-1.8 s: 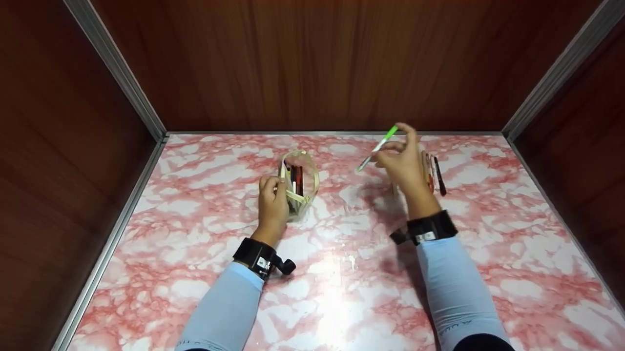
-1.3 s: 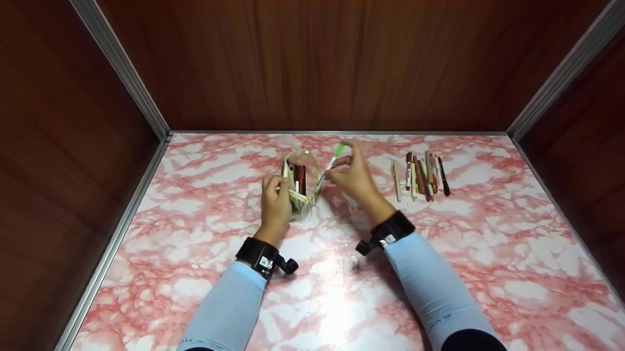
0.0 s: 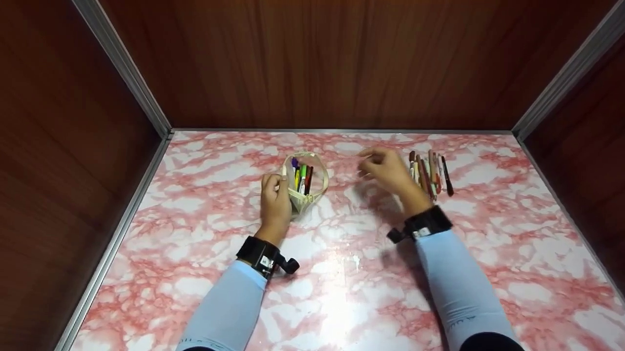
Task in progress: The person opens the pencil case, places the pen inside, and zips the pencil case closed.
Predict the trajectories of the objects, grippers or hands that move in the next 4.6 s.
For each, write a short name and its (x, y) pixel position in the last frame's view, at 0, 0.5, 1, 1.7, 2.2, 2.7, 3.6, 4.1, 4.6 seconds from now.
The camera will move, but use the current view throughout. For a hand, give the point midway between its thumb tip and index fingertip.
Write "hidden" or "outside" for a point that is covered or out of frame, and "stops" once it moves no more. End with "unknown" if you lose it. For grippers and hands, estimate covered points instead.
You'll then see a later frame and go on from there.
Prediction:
black pen: (447, 175) (447, 175) (447, 175) (447, 175) (447, 176) (451, 169) (413, 148) (379, 150) (324, 169)
right hand: (366, 157) (423, 146) (460, 157) (453, 172) (450, 182) (457, 162) (428, 130) (392, 134) (334, 155)

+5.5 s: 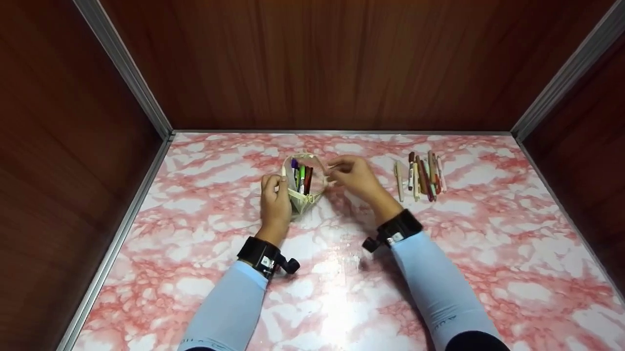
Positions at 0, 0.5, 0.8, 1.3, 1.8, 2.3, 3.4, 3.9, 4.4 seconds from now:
pale pink pen: (441, 175) (441, 175) (441, 175) (441, 175) (441, 171) (442, 172) (447, 158) (433, 142) (395, 141)
right hand: (334, 166) (389, 149) (423, 151) (449, 160) (443, 171) (442, 179) (448, 157) (440, 134) (406, 129)

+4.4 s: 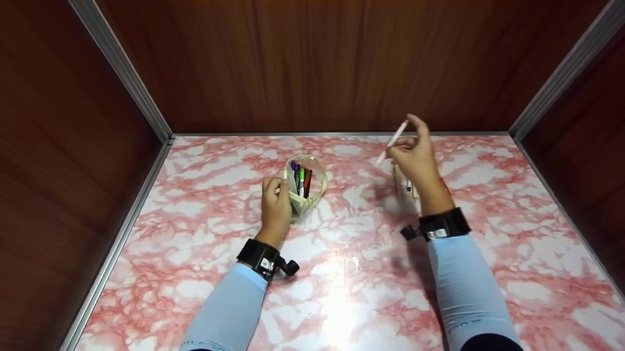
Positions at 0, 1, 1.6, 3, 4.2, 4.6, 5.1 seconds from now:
pale pink pen: (393, 142) (307, 177) hidden hidden hidden hidden hidden
clear pen with red grip: (439, 178) (439, 178) (439, 178) (439, 178) (440, 176) (440, 176) (444, 164)
right hand: (403, 131) (314, 167) (326, 171) (446, 153) (445, 175) (440, 183) (448, 173)

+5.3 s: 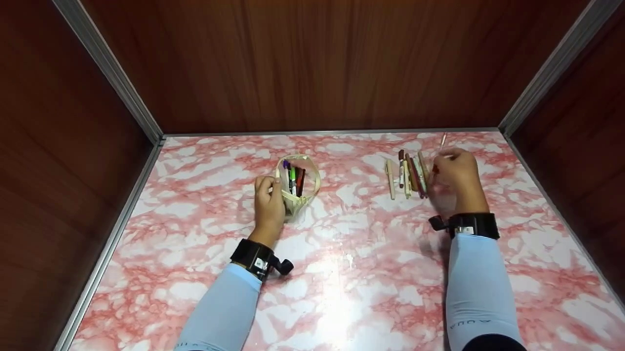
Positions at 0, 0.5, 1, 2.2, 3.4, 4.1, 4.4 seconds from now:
clear pen with red grip: (438, 156) (429, 144) (411, 142) (301, 178) hidden hidden hidden
right hand: (442, 153) (440, 130) (427, 125) (309, 164) (377, 153) (424, 153) (434, 158)

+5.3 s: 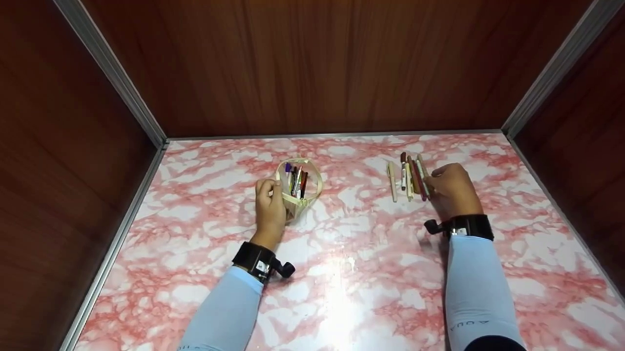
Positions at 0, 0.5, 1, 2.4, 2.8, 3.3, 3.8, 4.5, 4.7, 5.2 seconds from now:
tan and pink pen: (427, 174) (428, 175) (434, 173) (358, 162) (316, 179) (298, 184) hidden hidden hidden hidden
right hand: (433, 180) (437, 183) (439, 168) (372, 148) (325, 164) (301, 186) (322, 176) (394, 155) (409, 153) (432, 158)

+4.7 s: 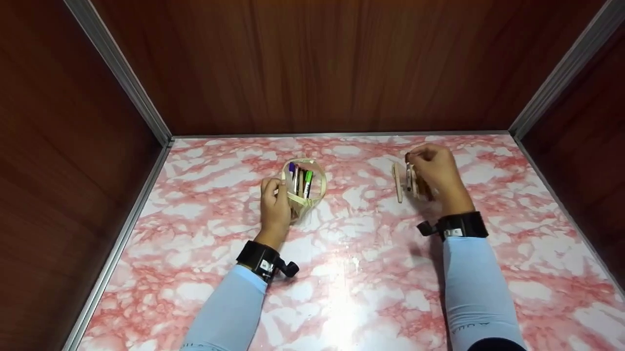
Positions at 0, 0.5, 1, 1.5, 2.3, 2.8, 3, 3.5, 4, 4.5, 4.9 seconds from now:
pale mint green pen: (428, 178) (428, 178) (427, 177) (427, 177) (429, 176) (420, 163) (415, 162) (377, 166) (319, 180) (317, 174) (320, 167)
right hand: (415, 153) (438, 159) (430, 169) (427, 172) (431, 174) (431, 144) (425, 141) (389, 146) (332, 163) (330, 159) (334, 152)

